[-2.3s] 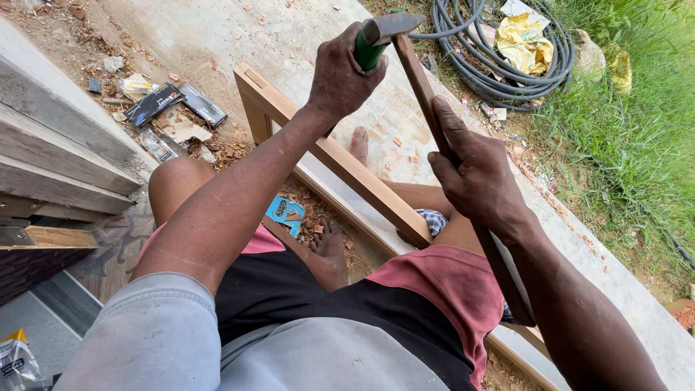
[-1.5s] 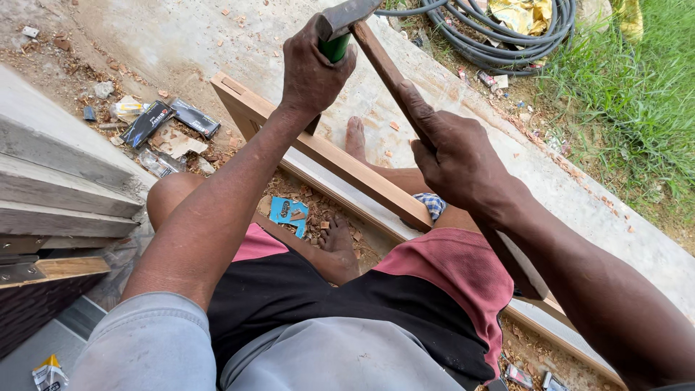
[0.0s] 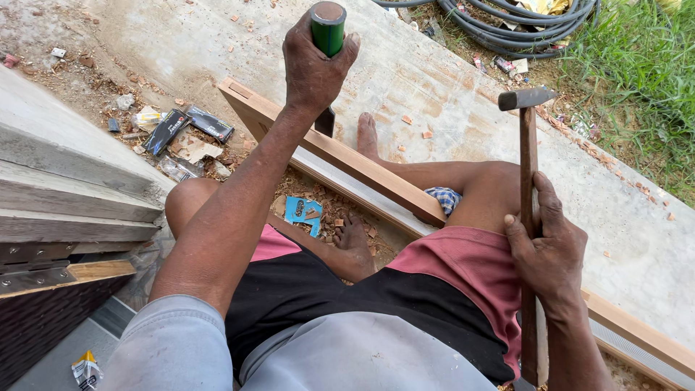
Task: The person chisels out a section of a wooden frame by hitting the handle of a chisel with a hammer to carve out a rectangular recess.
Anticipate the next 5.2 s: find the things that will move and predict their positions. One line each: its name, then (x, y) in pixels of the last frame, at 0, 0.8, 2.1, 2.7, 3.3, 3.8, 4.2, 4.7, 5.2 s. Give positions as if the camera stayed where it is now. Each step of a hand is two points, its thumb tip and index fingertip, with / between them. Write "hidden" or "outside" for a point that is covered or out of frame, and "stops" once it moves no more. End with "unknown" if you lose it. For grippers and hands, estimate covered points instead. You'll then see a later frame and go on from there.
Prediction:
green-handled chisel: (327, 67) (336, 71) (340, 86) (344, 100) (346, 102) (342, 101) (342, 82) (333, 42) (332, 45)
wooden-handled hammer: (529, 217) (520, 212) (473, 107) (437, 139) (442, 144) (449, 166) (471, 166) (500, 191) (496, 187)
left hand: (360, 37)/(341, 30) (364, 55)/(332, 20) (369, 64)/(357, 44) (368, 73)/(362, 56) (373, 77)/(363, 66) (366, 77)/(357, 63) (368, 63)/(358, 48) (360, 14)/(344, 3) (357, 16)/(343, 6)
right hand: (511, 220)/(540, 174) (503, 216)/(527, 168) (450, 117)/(470, 38) (439, 165)/(423, 107) (444, 167)/(429, 115) (457, 202)/(453, 143) (466, 197)/(481, 143) (485, 199)/(501, 147) (482, 198)/(496, 149)

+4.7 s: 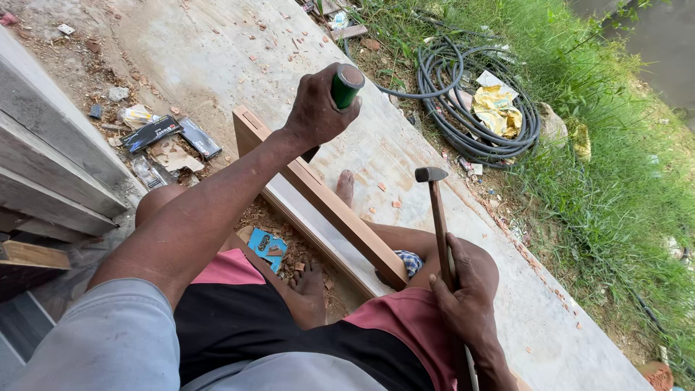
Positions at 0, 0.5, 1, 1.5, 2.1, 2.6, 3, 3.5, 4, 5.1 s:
green-handled chisel: (331, 111) (329, 112) (326, 107) (333, 112) (331, 115) (318, 110) (320, 114) (312, 97) (330, 115) (343, 118)
wooden-handled hammer: (447, 272) (444, 267) (440, 262) (476, 179) (411, 188) (425, 173) (408, 185) (444, 225) (443, 237) (553, 158)
left hand: (359, 96)/(349, 84) (356, 96)/(346, 85) (354, 92)/(342, 66) (360, 100)/(349, 74) (354, 99)/(346, 82) (340, 92)/(337, 81) (342, 94)/(336, 82) (336, 77)/(324, 63) (356, 99)/(348, 85) (364, 111)/(351, 81)
right hand: (434, 276)/(453, 233) (431, 275)/(449, 234) (430, 271)/(443, 229) (455, 193)/(490, 142) (403, 182)/(411, 121) (407, 179)/(422, 120) (393, 190)/(397, 135) (427, 226)/(442, 176) (428, 236)/(443, 190) (514, 155)/(582, 110)

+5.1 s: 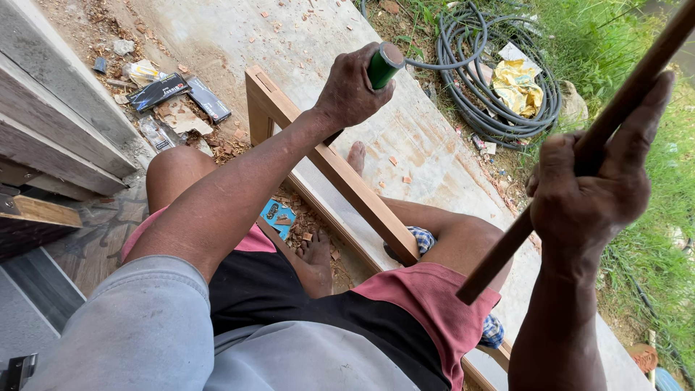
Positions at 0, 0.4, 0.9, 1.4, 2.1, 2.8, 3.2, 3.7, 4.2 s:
green-handled chisel: (365, 90) (357, 95) (368, 101) (371, 102) (373, 106) (363, 132) (362, 131) (361, 90) (310, 96)
wooden-handled hammer: (592, 147) (447, 187) (487, 232) (478, 234) (455, 185) (442, 224) (532, 222) (493, 258) (496, 267)
left hand: (388, 85)/(378, 50) (387, 80)/(380, 62) (398, 86)/(391, 73) (401, 91)/(393, 78) (398, 89)/(398, 73) (388, 115)/(392, 100) (389, 117)/(379, 105) (390, 79)/(372, 41) (326, 63)/(322, 62)
right hand: (548, 141)/(633, 96) (429, 191)/(445, 133) (469, 227)/(497, 182) (460, 230)/(483, 186) (444, 192)/(451, 129) (425, 229)/(445, 175) (497, 220)/(539, 198) (475, 260)/(497, 244) (482, 262)/(502, 248)

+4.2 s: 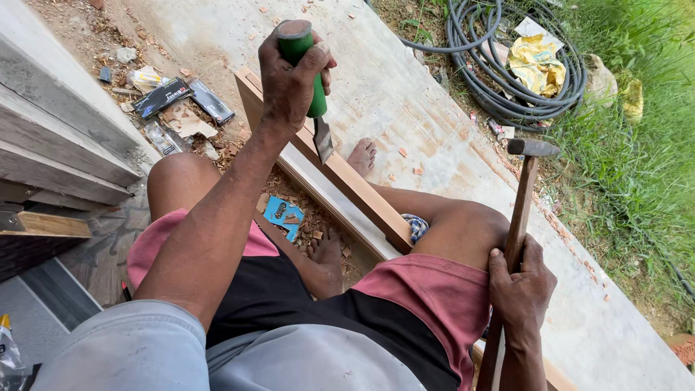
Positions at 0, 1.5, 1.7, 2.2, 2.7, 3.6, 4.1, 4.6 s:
green-handled chisel: (309, 85) (339, 93) (338, 91) (343, 97) (342, 105) (328, 94) (337, 88) (335, 96)
wooden-handled hammer: (511, 255) (505, 239) (502, 236) (526, 149) (452, 155) (474, 180) (543, 133) (478, 104)
left hand: (324, 48)/(320, 47) (367, 78)/(341, 45) (366, 79)/(355, 65) (372, 85)/(354, 52) (370, 90)/(361, 66) (354, 67)/(343, 67) (364, 69)/(351, 52) (360, 74)/(349, 65)
right hand: (496, 250)/(518, 236) (490, 247)/(512, 227) (488, 245)/(511, 216) (500, 168)/(554, 122) (449, 175)/(427, 112) (464, 197)/(470, 138) (470, 156)/(491, 86) (454, 119)/(424, 44)

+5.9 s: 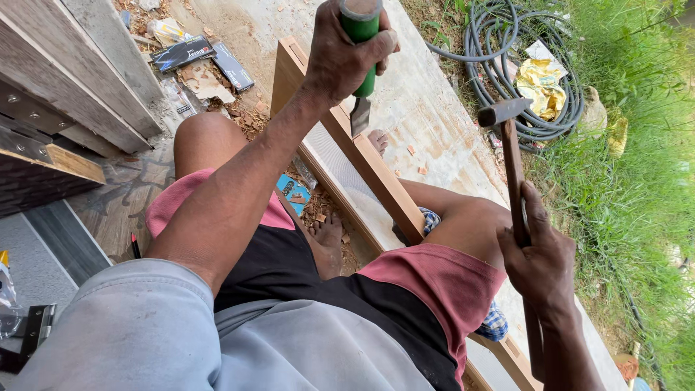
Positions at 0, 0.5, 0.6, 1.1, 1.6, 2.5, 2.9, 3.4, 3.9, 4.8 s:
green-handled chisel: (362, 61) (367, 75) (378, 74) (371, 77) (396, 86) (380, 82) (359, 69) (352, 68) (366, 69) (356, 69)
wooden-handled hammer: (521, 228) (513, 243) (513, 241) (511, 239) (631, 198) (506, 208) (511, 236) (505, 234) (499, 236) (525, 157)
left hand: (393, 36)/(386, 42) (398, 49)/(386, 52) (411, 58)/(400, 56) (401, 64)/(390, 48) (431, 78)/(425, 55) (415, 60)/(400, 52) (390, 39)/(377, 40) (378, 33)/(366, 36) (393, 36)/(373, 20) (381, 42)/(373, 34)
right hand: (501, 233)/(529, 186) (495, 242)/(528, 203) (495, 242)/(528, 203) (494, 241)/(524, 201) (577, 204)/(614, 173) (489, 214)/(505, 156) (493, 236)/(518, 192) (487, 237)/(508, 193) (482, 239)/(503, 192) (510, 177)/(540, 123)

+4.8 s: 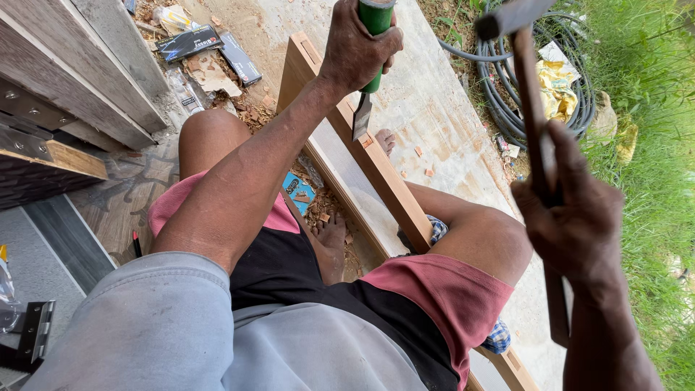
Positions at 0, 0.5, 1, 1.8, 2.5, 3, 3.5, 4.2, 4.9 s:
green-handled chisel: (369, 63) (373, 63) (371, 66) (365, 70) (349, 54) (334, 64) (369, 60) (374, 58) (369, 62)
wooden-handled hammer: (543, 168) (534, 56) (581, 11) (520, 55) (521, 122) (517, 130) (516, 137) (612, 93) (499, 58)
left hand: (398, 36)/(390, 27) (405, 38)/(396, 34) (398, 31)/(392, 29) (388, 35)/(380, 33) (372, 20)/(363, 17) (342, 22)/(334, 22) (395, 28)/(381, 14) (400, 25)/(394, 33) (395, 25)/(388, 30)
right hand: (525, 187)/(562, 134) (514, 67)/outside (497, 39)/outside (483, 72)/outside (502, 141)/(512, 69) (497, 143)/(505, 74) (492, 148)/(502, 78) (533, 66)/outside (488, 68)/(472, 27)

